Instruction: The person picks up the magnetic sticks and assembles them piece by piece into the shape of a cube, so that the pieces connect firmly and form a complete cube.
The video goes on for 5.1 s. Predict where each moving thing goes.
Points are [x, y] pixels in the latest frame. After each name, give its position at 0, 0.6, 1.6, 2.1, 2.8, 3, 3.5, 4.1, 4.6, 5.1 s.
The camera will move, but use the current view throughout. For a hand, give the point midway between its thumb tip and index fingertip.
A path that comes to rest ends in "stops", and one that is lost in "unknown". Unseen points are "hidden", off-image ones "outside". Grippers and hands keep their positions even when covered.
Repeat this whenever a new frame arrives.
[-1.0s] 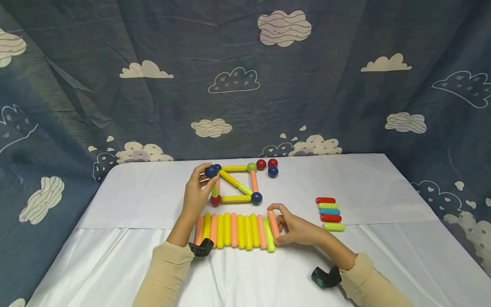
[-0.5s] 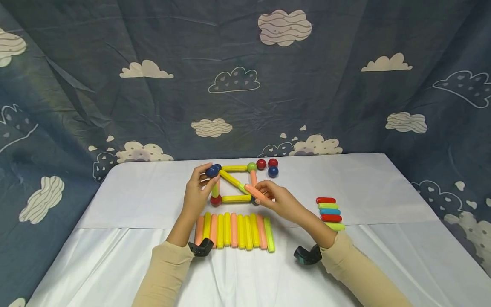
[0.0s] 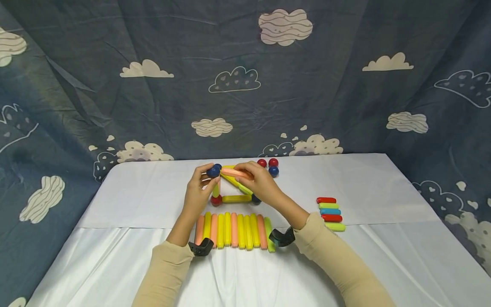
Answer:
dark blue magnetic ball: [274, 171] [274, 171] [274, 171] [269, 169] [261, 168] stops
long lime green magnetic stick: [269, 230] [269, 230] [269, 230] [269, 230] [269, 230] [269, 230] [269, 230] [271, 239] [271, 213] [261, 184]
left hand: [224, 171] [233, 169] stops
right hand: [242, 174] [241, 171] [277, 170] [273, 166] [270, 169] [274, 181] [273, 223] [272, 232] [272, 204] [265, 182]

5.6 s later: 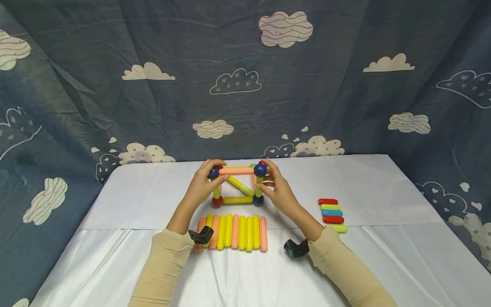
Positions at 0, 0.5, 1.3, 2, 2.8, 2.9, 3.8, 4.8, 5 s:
long pink magnetic stick: [202, 225] [202, 225] [199, 235] [192, 222] [192, 209] [193, 210] [234, 196] [235, 193] [233, 189]
short lime green magnetic stick: [336, 229] [336, 229] [335, 228] [324, 223] [254, 199] [251, 198] [252, 198] [251, 195] [250, 194]
left hand: [235, 170] [226, 171] [214, 225] [204, 209] [199, 201] [200, 202] [236, 194] [228, 167] [227, 169]
right hand: [266, 173] [266, 173] [327, 219] [325, 222] [259, 200] [256, 199] [253, 199] [248, 195] [247, 193]

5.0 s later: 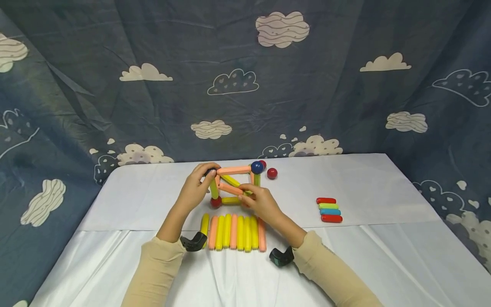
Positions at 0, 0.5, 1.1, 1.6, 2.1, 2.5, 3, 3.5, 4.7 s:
magnetic stick-and-ball frame: [235, 184] [234, 184] [235, 185] [236, 184] [242, 181] [247, 180] [246, 180] [250, 181] [252, 180]
long pink magnetic stick: [234, 170] [234, 170] [235, 171] [234, 170] [234, 165] [235, 160] [235, 161] [234, 157] [231, 155]
dark blue magnetic ball: [257, 167] [257, 167] [257, 168] [257, 171] [254, 175] [249, 175] [246, 175] [241, 175] [232, 174]
long lime green magnetic stick: [257, 181] [257, 181] [257, 181] [256, 188] [253, 192] [247, 192] [244, 192] [240, 193] [234, 194]
long pink magnetic stick: [231, 189] [229, 184] [229, 184] [229, 183] [230, 175] [234, 173] [234, 173] hidden hidden
left hand: [225, 169] [229, 175] [229, 175] [229, 172] [232, 162] [235, 153] [238, 156] [252, 174] [244, 173]
right hand: [245, 193] [244, 189] [261, 174] [262, 173] [259, 177] [255, 177] [265, 177] [279, 191] [267, 223]

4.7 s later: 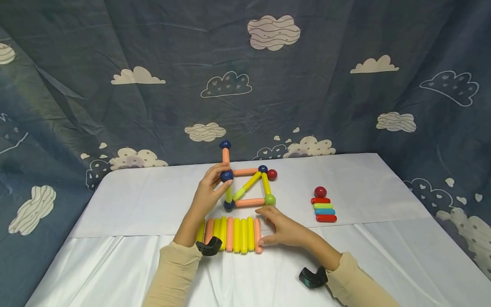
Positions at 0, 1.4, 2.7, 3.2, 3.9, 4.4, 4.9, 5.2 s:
long pink magnetic stick: [258, 235] [251, 172] stops
red magnetic ball: [320, 192] [320, 192] [321, 191] [316, 181] [276, 172] stops
left hand: [238, 174] [240, 175] [248, 174] stops
right hand: [262, 224] [266, 169] [321, 186] [319, 178] [280, 170] [281, 193] [257, 226] [256, 229]

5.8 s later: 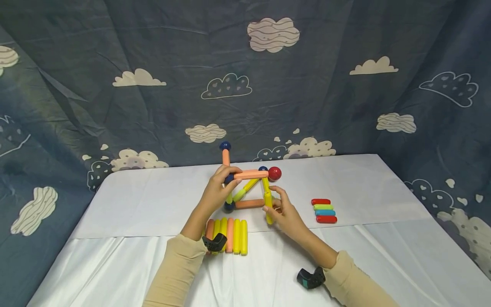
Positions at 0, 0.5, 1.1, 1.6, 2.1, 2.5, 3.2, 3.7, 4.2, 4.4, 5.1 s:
long yellow magnetic stick: [269, 207] [273, 187] stops
long yellow magnetic stick: hidden hidden [201, 234] [201, 234] [199, 235] [198, 238] [201, 211] [211, 209] [242, 200] [249, 199] [244, 202]
short red magnetic stick: [326, 219] [326, 219] [326, 219] [326, 219] [326, 218] [325, 220] [278, 211] [262, 200] stops
left hand: [248, 175] [248, 175] [241, 172] [229, 181] [213, 221] [212, 225] [208, 204] [215, 206] [246, 199] [253, 197] [258, 197]
right hand: [272, 197] [278, 183] [280, 176] [293, 182] [325, 215] [325, 220] [282, 211] [266, 201] stops

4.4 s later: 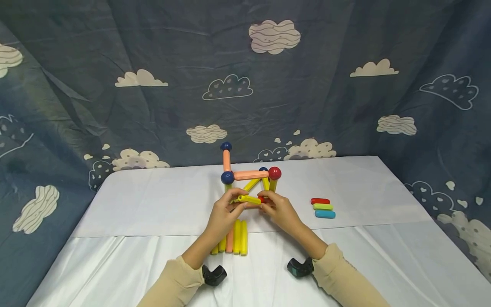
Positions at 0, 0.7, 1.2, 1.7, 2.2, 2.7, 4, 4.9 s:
magnetic stick-and-ball frame: [249, 182] [249, 182] [249, 182] [248, 183] [249, 183] [249, 183] [251, 174] [251, 173]
long pink magnetic stick: [226, 160] [226, 160] [226, 160] [226, 160] [226, 160] [226, 160] [243, 146] [244, 144]
dark blue magnetic ball: [227, 177] [227, 177] [227, 177] [229, 178] [227, 178] [228, 178] [227, 156] [227, 150]
long lime green magnetic stick: [229, 188] [229, 188] [229, 188] [229, 188] [229, 188] [229, 188] [231, 169] [229, 165]
long pink magnetic stick: [251, 175] [251, 175] [251, 175] [251, 175] [251, 175] [252, 175] [242, 167] [235, 161]
red magnetic ball: [275, 173] [275, 173] [275, 173] [275, 173] [275, 173] [274, 172] [259, 178] [249, 178]
long yellow magnetic stick: [272, 186] [272, 186] [272, 186] [272, 186] [272, 186] [274, 180] [258, 195] [249, 196]
long yellow magnetic stick: [249, 200] [244, 202] [250, 198] [248, 196] [246, 188] [246, 188] [239, 176] hidden
short red magnetic stick: [263, 199] [262, 199] [263, 200] [261, 199] [260, 195] hidden [249, 194] [242, 186]
left hand: [253, 198] [258, 198] [261, 196] [246, 182] [242, 178] [242, 178] [236, 158] [262, 177]
right hand: [266, 200] [266, 200] [263, 200] [260, 199] [258, 194] [266, 188] [264, 180] [282, 187]

